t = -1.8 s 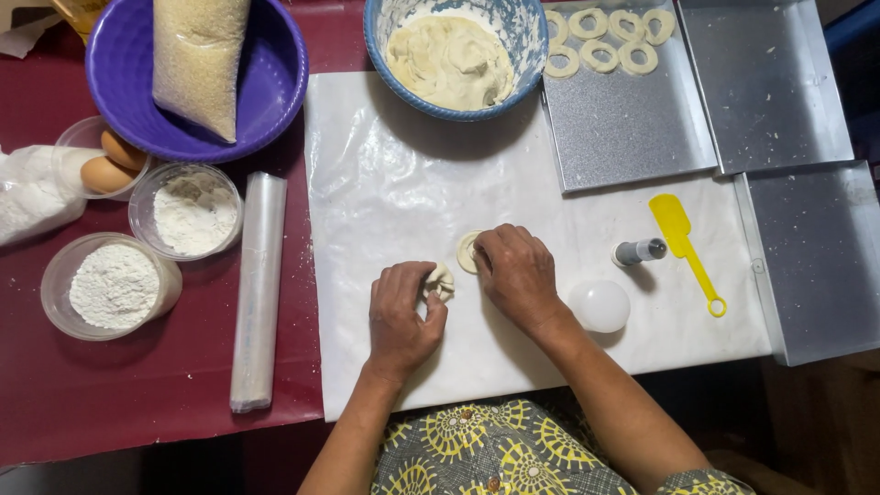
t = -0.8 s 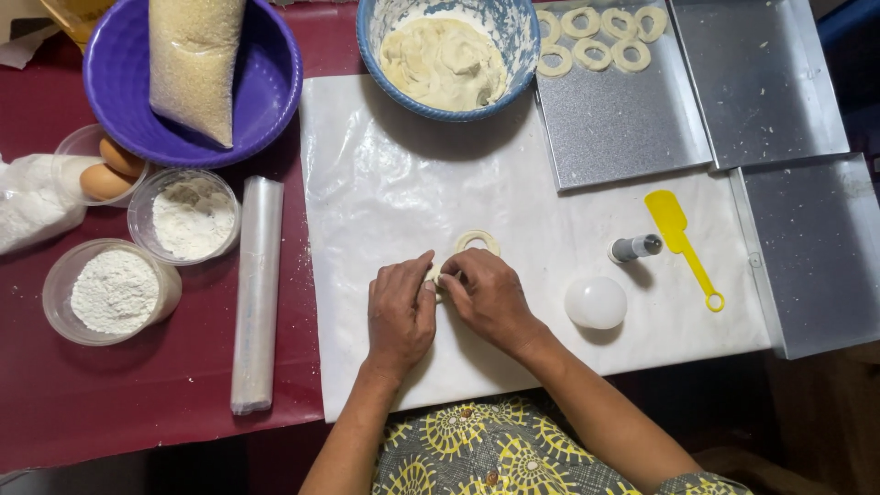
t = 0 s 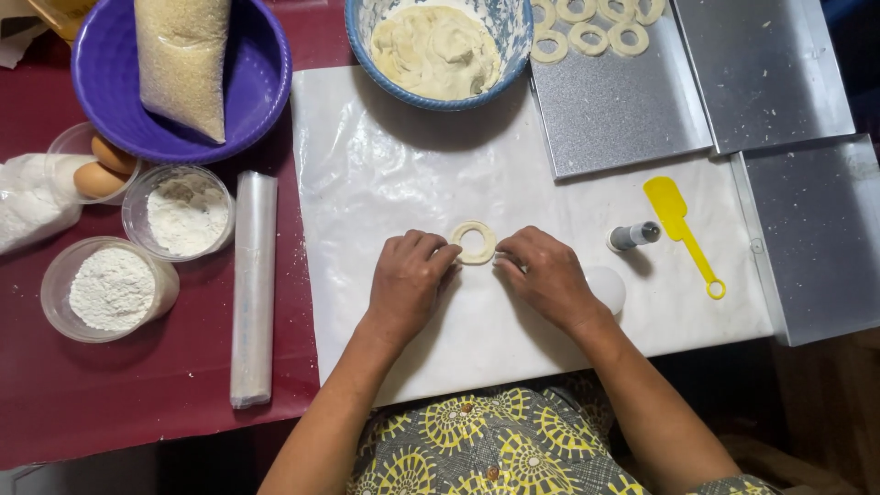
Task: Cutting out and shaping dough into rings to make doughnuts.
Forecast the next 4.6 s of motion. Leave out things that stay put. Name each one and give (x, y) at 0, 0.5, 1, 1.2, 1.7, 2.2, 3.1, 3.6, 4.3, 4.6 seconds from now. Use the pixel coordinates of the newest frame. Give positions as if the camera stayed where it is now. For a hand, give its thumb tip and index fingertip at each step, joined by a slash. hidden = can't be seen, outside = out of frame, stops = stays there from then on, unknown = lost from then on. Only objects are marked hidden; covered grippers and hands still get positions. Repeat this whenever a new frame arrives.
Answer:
left hand: (456, 270)/(456, 250) (464, 248)/(453, 227) (464, 232)/(461, 234) (464, 229)/(462, 221) (461, 230)/(458, 236) (468, 232)/(457, 230) (467, 234)/(461, 233) stops
right hand: (498, 262)/(502, 252) (483, 239)/(479, 217) (475, 232)/(476, 229) (477, 233)/(477, 222) (483, 234)/(483, 228) (484, 237)/(486, 234) (486, 244)/(489, 238) (490, 250)/(492, 240) (487, 243)/(483, 234) (479, 260)/(479, 248)

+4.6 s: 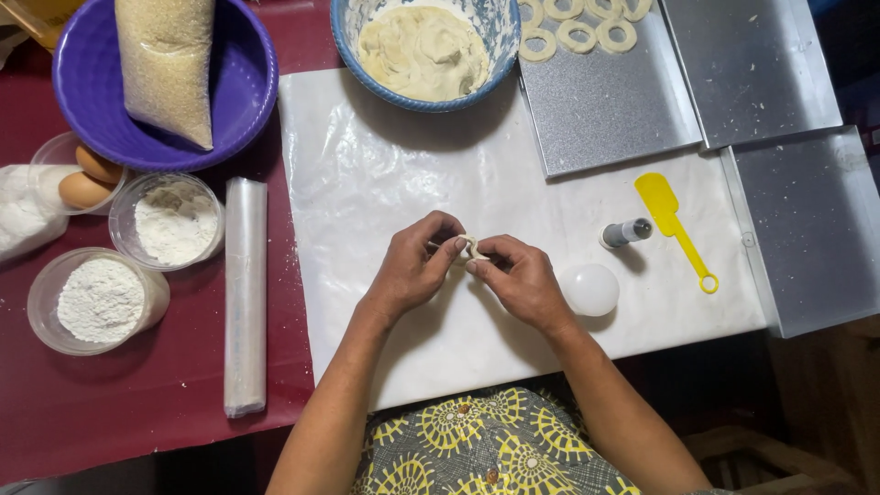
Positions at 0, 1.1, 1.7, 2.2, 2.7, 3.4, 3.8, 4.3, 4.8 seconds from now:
dough ring: (470, 250) (533, 230) (661, 101) (650, 50) (639, 55) stops
left hand: (462, 241)/(460, 238) (521, 211)/(519, 209) (493, 196)/(486, 187) (498, 201)/(489, 192) (498, 201)/(490, 193) (494, 206)/(490, 195) stops
right hand: (472, 265)/(473, 253) (550, 218)/(537, 211) (675, 83)/(665, 85) (661, 32)/(658, 33) (652, 40)/(644, 50) (665, 34)/(658, 35) (670, 30)/(664, 24) (662, 33)/(659, 32) (667, 29)/(665, 23)

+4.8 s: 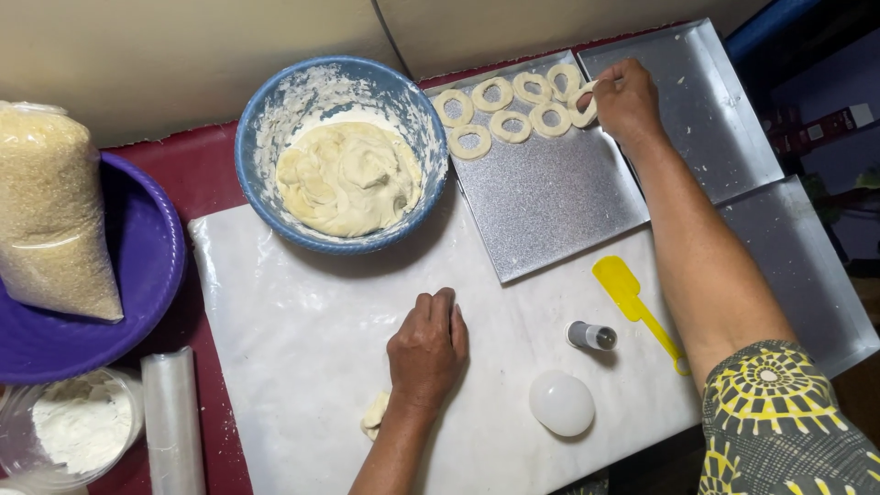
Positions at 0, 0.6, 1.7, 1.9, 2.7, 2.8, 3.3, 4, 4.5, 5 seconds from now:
left hand: (453, 310)/(449, 298) (452, 311)/(449, 299) (453, 313)/(449, 300) (453, 314)/(451, 300) (453, 314)/(450, 300) (454, 313)/(450, 299) (455, 314)/(451, 300) (455, 312)/(450, 298) (452, 303)/(447, 301) (429, 271)/(445, 284)
right hand: (604, 82)/(601, 76) (598, 96)/(598, 97) (586, 117)/(582, 117) (588, 116)/(573, 115) (604, 114)/(600, 110) (594, 111)/(597, 106) (584, 102)/(595, 106) (597, 120)/(595, 120) (619, 132)/(608, 125) (497, 377)/(492, 368)

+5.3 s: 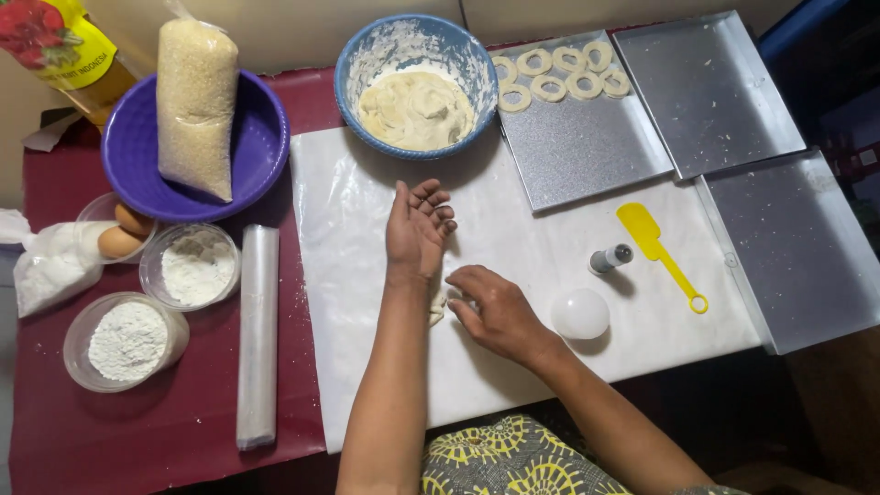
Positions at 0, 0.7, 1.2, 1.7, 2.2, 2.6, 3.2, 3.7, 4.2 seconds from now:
lump of dough trimmings: (437, 307) (453, 285) (411, 251) (421, 267) (430, 283) (428, 284) (422, 286) (426, 287) (410, 283)
pinch of soft dough: hidden hidden hidden hidden (458, 103) (464, 97) (477, 67) (499, 25) (416, 279)
left hand: (397, 185)/(433, 185) (402, 277)/(407, 278) (397, 223)/(419, 234) (428, 263)/(443, 266) (448, 270)/(451, 256) (443, 270)/(451, 261) (440, 268)/(450, 264) (412, 260)/(442, 265) (378, 247)/(430, 246)
right hand: (453, 303)/(448, 281) (448, 285)/(445, 280) (445, 154)/(447, 149) (457, 125)/(452, 122) (457, 105)/(457, 99) (466, 82)/(465, 83) (480, 60)/(479, 50) (510, 25)/(509, 1) (423, 284)/(425, 273)

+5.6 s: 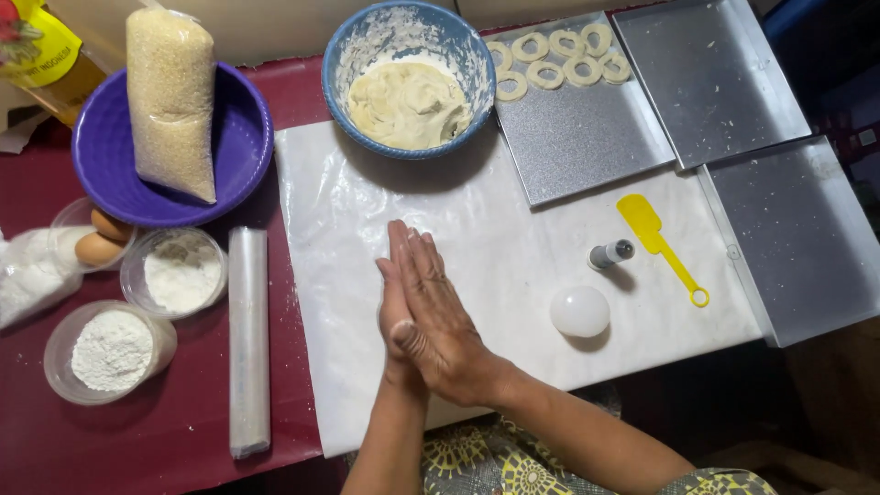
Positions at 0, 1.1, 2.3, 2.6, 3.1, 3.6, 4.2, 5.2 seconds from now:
lump of dough trimmings: hidden hidden (441, 320) (454, 317) (475, 313) (460, 322) (441, 334) (470, 302)
left hand: (374, 264)/(400, 223) (416, 283)/(443, 243) (389, 267)/(423, 232) (389, 263)/(414, 232) (454, 299)/(462, 259) (428, 287)/(450, 245) (378, 274)/(391, 239) (456, 292)/(465, 300)
right hand: (397, 328)/(408, 242) (419, 310)/(419, 236) (450, 298)/(422, 237) (421, 349)/(412, 264) (471, 249)/(469, 206) (442, 301)/(432, 229) (436, 352)/(437, 292) (476, 298)/(461, 292)

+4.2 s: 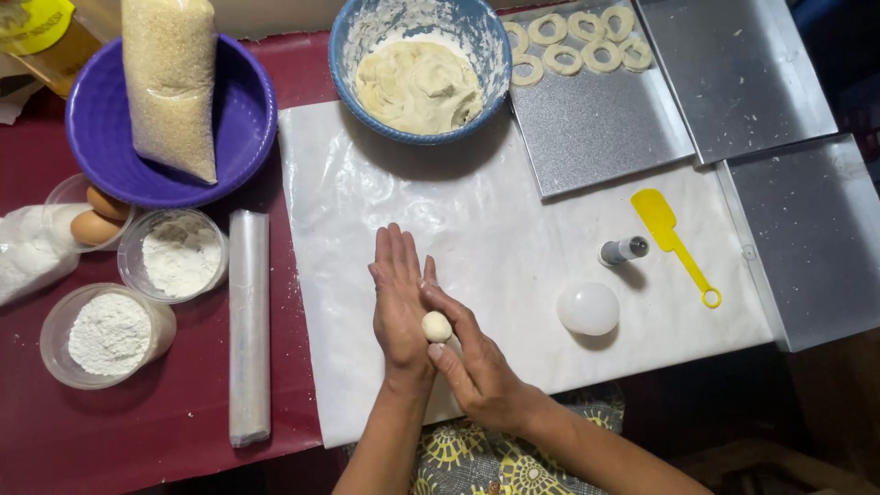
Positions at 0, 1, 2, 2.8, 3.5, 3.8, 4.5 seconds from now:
lump of dough trimmings: (436, 327) (466, 293) (467, 302) (459, 290) (465, 294) (461, 287) (443, 255)
left hand: (370, 266)/(384, 228) (451, 283)/(460, 291) (447, 278)/(457, 297) (438, 277)/(452, 284) (437, 271)/(448, 294) (447, 265)/(452, 280) (423, 243)/(419, 237)
right hand: (431, 346)/(431, 284) (472, 290)/(456, 282) (470, 280)/(464, 291) (470, 287)/(471, 284) (466, 271)/(457, 279) (467, 262)/(457, 274) (459, 247)/(457, 253)

